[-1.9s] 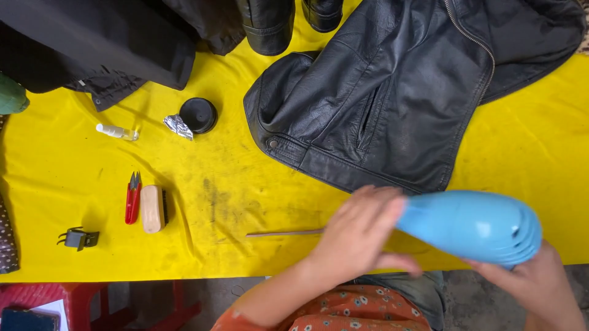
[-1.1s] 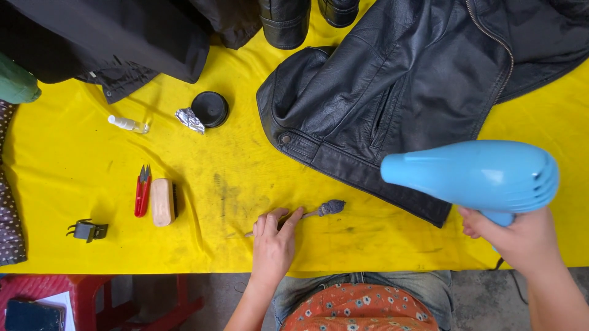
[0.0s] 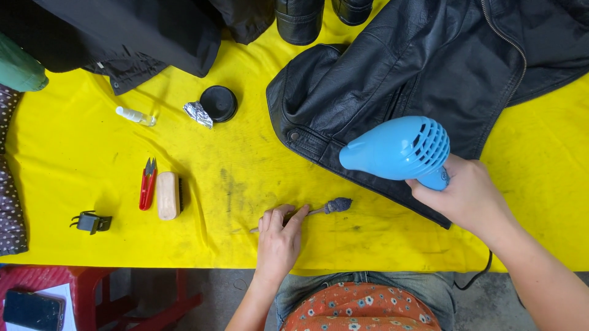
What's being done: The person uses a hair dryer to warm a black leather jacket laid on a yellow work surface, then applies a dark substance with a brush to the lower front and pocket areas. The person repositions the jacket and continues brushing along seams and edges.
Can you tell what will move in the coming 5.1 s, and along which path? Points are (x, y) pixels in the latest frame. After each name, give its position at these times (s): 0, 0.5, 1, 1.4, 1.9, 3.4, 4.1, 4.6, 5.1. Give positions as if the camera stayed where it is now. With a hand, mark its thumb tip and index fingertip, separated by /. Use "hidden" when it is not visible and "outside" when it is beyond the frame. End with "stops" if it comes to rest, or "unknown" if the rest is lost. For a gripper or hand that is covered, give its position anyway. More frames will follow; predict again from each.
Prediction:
light blue hair dryer: (400, 150) (434, 164) (390, 142) (428, 164) (408, 156) (416, 158) (445, 179) (452, 174) (428, 180)
right hand: (410, 183)/(432, 193) (443, 199)/(466, 206) (405, 176)/(416, 172) (439, 199)/(465, 207) (422, 191)/(441, 194) (432, 192)/(448, 193) (464, 215)/(492, 219) (464, 209)/(488, 217) (450, 214)/(465, 212)

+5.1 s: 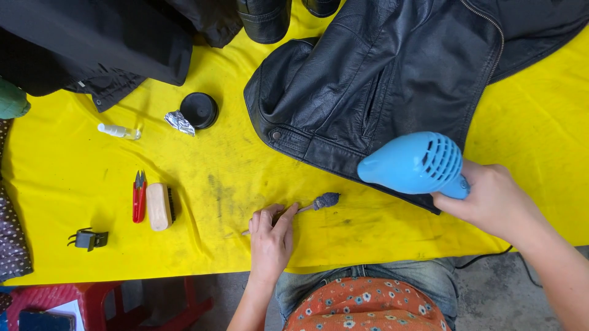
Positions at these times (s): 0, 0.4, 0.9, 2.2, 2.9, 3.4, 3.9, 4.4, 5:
light blue hair dryer: (415, 165) (457, 185) (485, 175) (497, 148) (499, 55) (458, 92) (500, 102) (557, 52) (520, 47)
right hand: (439, 197)/(455, 193) (483, 221)/(505, 217) (497, 210)/(535, 221) (503, 186)/(524, 190) (489, 99)/(508, 107) (474, 125)/(501, 124) (510, 132)/(527, 128) (555, 88)/(558, 104) (512, 87)/(536, 58)

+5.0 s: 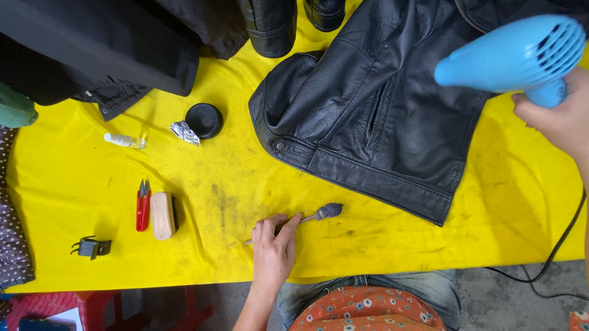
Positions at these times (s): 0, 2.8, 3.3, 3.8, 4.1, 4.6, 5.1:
light blue hair dryer: (516, 58) hidden hidden hidden outside stops
left hand: (290, 229)/(298, 214) (287, 231)/(294, 215) (289, 231)/(295, 215) (286, 233)/(294, 217) (287, 232)/(295, 216) (288, 228)/(293, 212) (281, 223)/(285, 210)

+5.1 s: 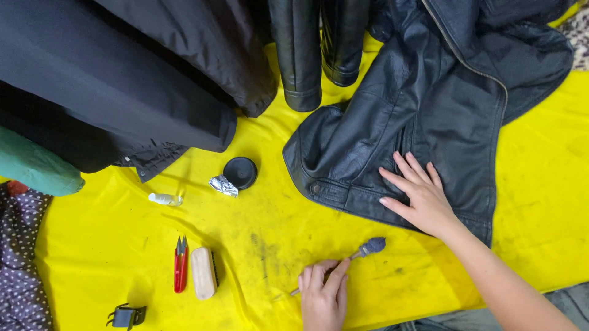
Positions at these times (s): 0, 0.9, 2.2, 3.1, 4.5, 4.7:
thin applicator brush with dark tip: (350, 258) (346, 265) (332, 256) stops
black leather jacket: (433, 138) (438, 136) (432, 106) (430, 99) stops
left hand: (344, 274)/(346, 260) (346, 277)/(344, 267) (412, 167)/(404, 153) (437, 176)/(419, 167) (434, 169)/(423, 152) (432, 169)/(420, 157)
right hand: (383, 200)/(379, 171) (508, 137)/(542, 109) (408, 129)/(424, 128) (425, 120)/(429, 121) (421, 140)/(426, 120) (424, 131)/(427, 118)

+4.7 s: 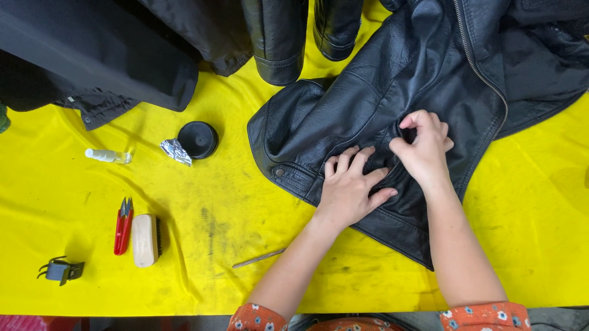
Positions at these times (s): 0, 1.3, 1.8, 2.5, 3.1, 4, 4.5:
thin applicator brush with dark tip: (275, 253) (275, 253) (245, 220) (177, 181) (208, 183) (314, 211) (323, 218)
black leather jacket: (416, 106) (428, 106) stops
left hand: (392, 193)/(386, 174) (315, 192)/(319, 161) (245, 247)/(258, 228) (177, 193)/(186, 179) (212, 192)/(224, 184) (316, 228)/(324, 223) (327, 234)/(332, 228)
right hand: (399, 143)/(406, 129) (393, 130)/(396, 113) (396, 132)/(397, 117) (394, 133)/(398, 120) stops

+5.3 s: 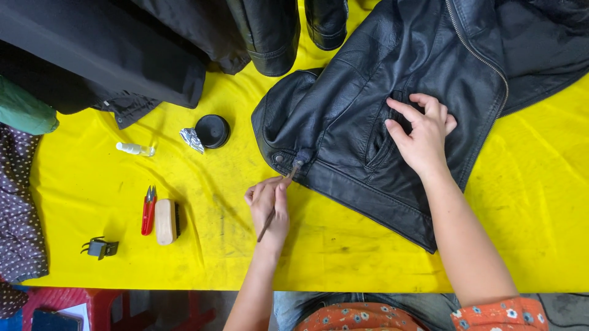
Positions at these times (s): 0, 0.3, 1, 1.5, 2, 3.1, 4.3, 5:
thin applicator brush with dark tip: (284, 186) (268, 202) (208, 166) (309, 208) (306, 205) (321, 215) (273, 196) (249, 204)
left hand: (288, 189)/(293, 189) (268, 205)/(275, 205) (210, 163)/(216, 161) (318, 215)/(317, 211) (309, 209)/(312, 211) (329, 223)/(330, 224) (269, 191)/(278, 191) (244, 208)/(255, 200)

